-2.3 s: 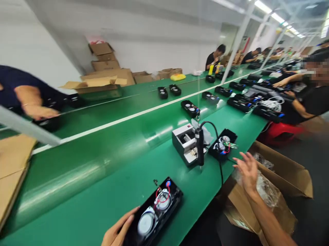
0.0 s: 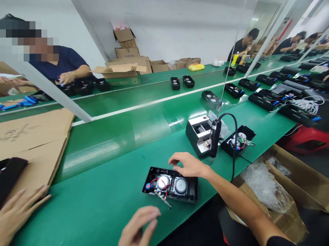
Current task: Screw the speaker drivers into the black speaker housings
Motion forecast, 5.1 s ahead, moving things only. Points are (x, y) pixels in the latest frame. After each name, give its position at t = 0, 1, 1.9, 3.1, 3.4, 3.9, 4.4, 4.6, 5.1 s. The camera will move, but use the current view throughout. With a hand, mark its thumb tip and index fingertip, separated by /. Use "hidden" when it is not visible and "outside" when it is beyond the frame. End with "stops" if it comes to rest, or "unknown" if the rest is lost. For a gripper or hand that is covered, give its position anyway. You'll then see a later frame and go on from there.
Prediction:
black speaker housing with two drivers: (171, 184) (179, 177) (180, 177) (181, 168) (179, 170) (179, 169) (182, 175) stops
black electric screwdriver: (215, 138) (215, 138) (215, 138) (215, 138) (215, 138) (215, 138) (215, 138) (215, 135) (242, 132)
left hand: (153, 220)/(157, 215) (165, 194)/(163, 184) (175, 193)/(175, 187) (176, 188)/(174, 184) (175, 183)/(170, 182) (175, 182)/(171, 182) (176, 191)/(176, 190) (177, 195)/(176, 192) (178, 191)/(175, 191)
right hand: (176, 167)/(169, 167) (188, 179)/(186, 179) (180, 189)/(180, 189) (181, 183)/(174, 178) (177, 181)/(170, 174) (177, 181)/(169, 175) (196, 159)/(195, 153) (214, 140)/(221, 133) (222, 134)/(226, 129)

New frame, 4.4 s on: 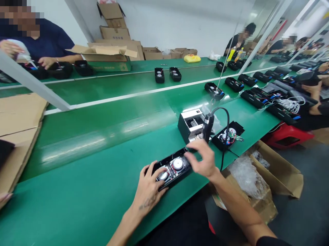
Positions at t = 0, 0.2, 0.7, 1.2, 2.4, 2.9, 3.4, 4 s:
black electric screwdriver: (208, 128) (206, 130) (233, 127) (210, 130) hidden (211, 154) (210, 123) (214, 161)
left hand: (165, 185)/(165, 184) (166, 188)/(165, 186) (166, 185)/(163, 185) (166, 181)/(164, 183) (169, 178)/(174, 171) (167, 183)/(167, 182) (170, 183)/(170, 178) (173, 180)/(175, 179)
right hand: (186, 153)/(185, 147) (205, 135)/(212, 128) (214, 129)/(218, 124) (197, 136)/(201, 132) unknown

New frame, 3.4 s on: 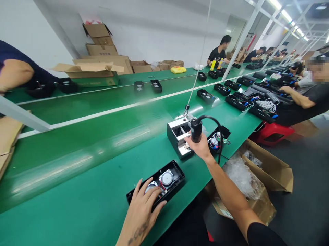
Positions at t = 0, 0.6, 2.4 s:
black electric screwdriver: (196, 131) (200, 170) (204, 148)
right hand: (184, 138)/(189, 135) (176, 177)/(180, 166) (190, 148)/(194, 144)

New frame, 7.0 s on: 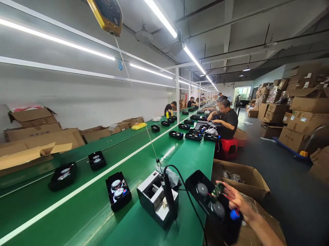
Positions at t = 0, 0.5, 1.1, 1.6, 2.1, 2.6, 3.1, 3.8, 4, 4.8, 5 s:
black speaker housing with two drivers: (212, 203) outside outside outside outside outside outside outside outside outside outside
right hand: (226, 205)/(217, 186) outside outside outside outside outside outside outside outside unknown

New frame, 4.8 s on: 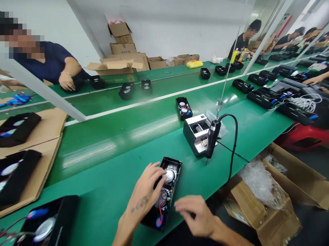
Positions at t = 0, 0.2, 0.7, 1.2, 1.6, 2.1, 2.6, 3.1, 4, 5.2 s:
black speaker housing with two drivers: (164, 191) (163, 188) (169, 192) (169, 196) (169, 194) (171, 195) (169, 186) stops
black electric screwdriver: (213, 139) (213, 139) (213, 139) (213, 139) (213, 139) (213, 139) (213, 139) (213, 139) (213, 139) (228, 145)
left hand: (168, 179)/(170, 174) (177, 196)/(176, 186) (162, 192)/(156, 181) (160, 211)/(157, 204) (164, 225)/(158, 212) (172, 217)/(165, 212) (162, 205)/(156, 192) (162, 204)/(159, 203) (140, 190)/(144, 194) (172, 219)/(163, 191)

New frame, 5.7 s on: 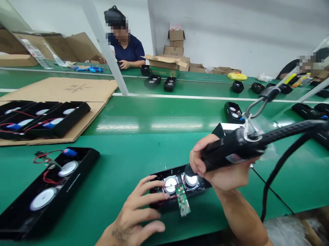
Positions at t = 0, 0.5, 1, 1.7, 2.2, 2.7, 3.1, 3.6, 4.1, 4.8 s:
black electric screwdriver: (226, 152) (204, 141) (224, 131) (222, 139) (230, 135) (221, 137) (199, 142) (192, 143) (191, 143) (190, 149)
left hand: (164, 226)/(162, 218) (183, 195)/(189, 194) unknown
right hand: (265, 149)/(199, 150) (232, 132)/(189, 140) (250, 114)/(213, 124) (249, 124)/(210, 132) (258, 120)/(218, 130) (251, 126)/(205, 135) (221, 139)/(184, 146) (213, 142)/(178, 148) (212, 142)/(178, 149) (207, 149)/(176, 157)

